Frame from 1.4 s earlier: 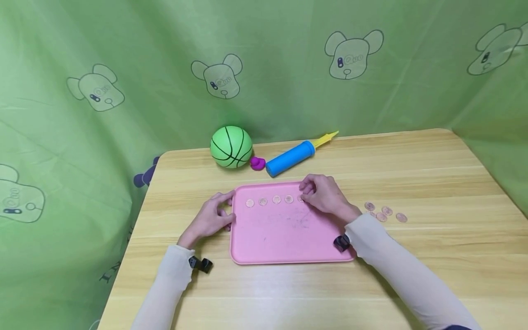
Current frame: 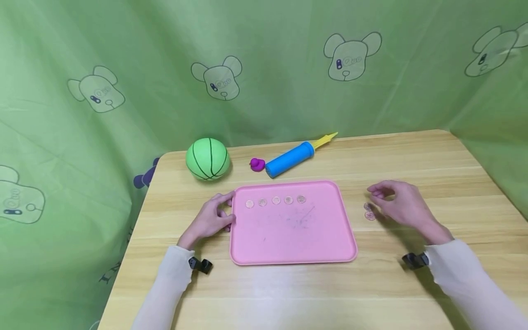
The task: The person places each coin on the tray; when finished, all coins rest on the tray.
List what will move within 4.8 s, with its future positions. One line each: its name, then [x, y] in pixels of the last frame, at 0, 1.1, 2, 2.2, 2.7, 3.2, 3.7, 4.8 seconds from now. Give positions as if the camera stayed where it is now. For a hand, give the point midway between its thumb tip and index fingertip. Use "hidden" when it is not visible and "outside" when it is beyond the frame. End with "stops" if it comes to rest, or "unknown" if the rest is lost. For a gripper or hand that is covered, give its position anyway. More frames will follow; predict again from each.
small metal coin: [400, 217] [400, 217] [400, 218] [400, 218] [379, 207] [323, 201] [282, 205] [250, 215]
right hand: [380, 195] [407, 213] [403, 217] [404, 218] [389, 207] [334, 199] [294, 204] [261, 213]

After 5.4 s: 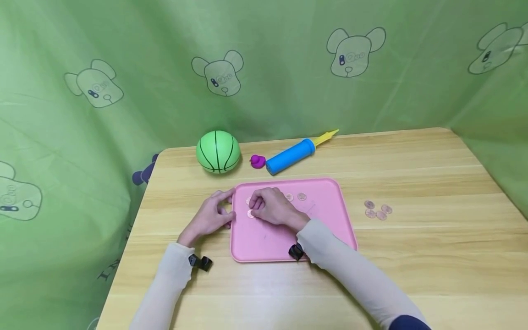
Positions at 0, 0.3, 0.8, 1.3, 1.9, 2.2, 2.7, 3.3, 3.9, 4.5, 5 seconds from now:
small metal coin: [370, 204] [370, 204] [370, 204] [370, 204] [370, 204] [370, 204] [370, 205] [369, 205] [370, 204] [369, 200] [356, 193]
right hand: [264, 210] [264, 210] [289, 201] [337, 192] [379, 202] [382, 205] [379, 205] [380, 209] [381, 202] [378, 199] [367, 191]

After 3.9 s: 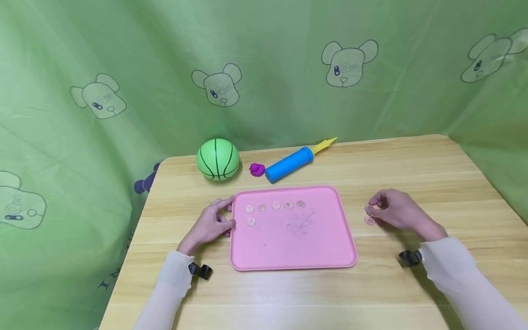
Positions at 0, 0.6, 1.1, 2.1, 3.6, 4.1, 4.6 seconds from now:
small metal coin: [369, 210] [367, 206] [354, 200] [301, 205] [264, 220] stops
right hand: [380, 208] [376, 206] [365, 197] [314, 203] [283, 208] [315, 201] [351, 200]

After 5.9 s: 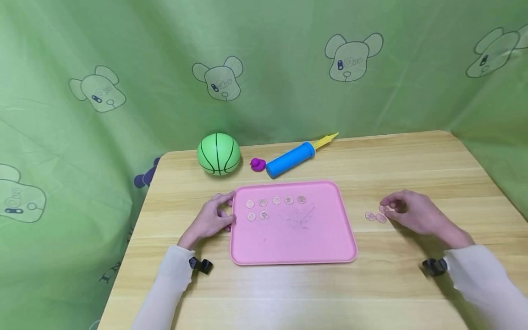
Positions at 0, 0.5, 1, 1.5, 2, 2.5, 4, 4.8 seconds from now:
small metal coin: [384, 209] [385, 211] [385, 210] [358, 205] [321, 206] [289, 212] [278, 214] [278, 214]
right hand: [393, 209] [395, 212] [394, 211] [371, 203] [335, 203] [303, 208] [318, 202] [377, 200]

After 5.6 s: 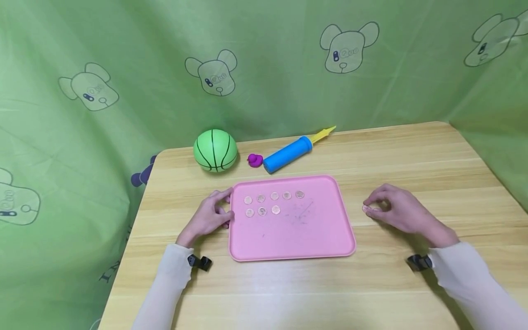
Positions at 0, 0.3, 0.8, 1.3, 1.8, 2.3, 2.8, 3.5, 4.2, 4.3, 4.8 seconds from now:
small metal coin: [366, 208] [367, 208] [367, 208] [363, 202] [365, 185] [326, 195] [297, 206] [289, 208] stops
right hand: [376, 208] [376, 208] [378, 209] [374, 202] [377, 183] [339, 193] [309, 205] [302, 206] [322, 196] [325, 196] [349, 196]

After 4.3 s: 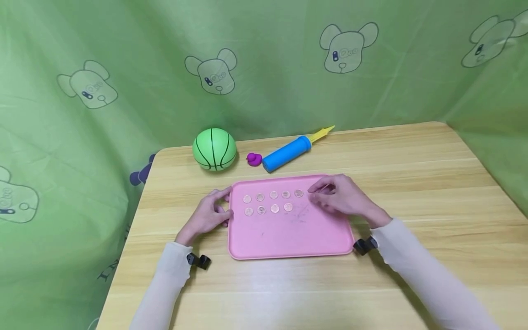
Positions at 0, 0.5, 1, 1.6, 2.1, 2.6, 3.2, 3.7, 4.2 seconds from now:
small metal coin: [376, 211] [376, 211] [376, 211] [376, 211] [377, 211] [379, 213] [360, 209] [336, 202] [308, 203]
right hand: [324, 195] [348, 195] [371, 196] [384, 211] [385, 211] [388, 213] [370, 208] [348, 199] [320, 201]

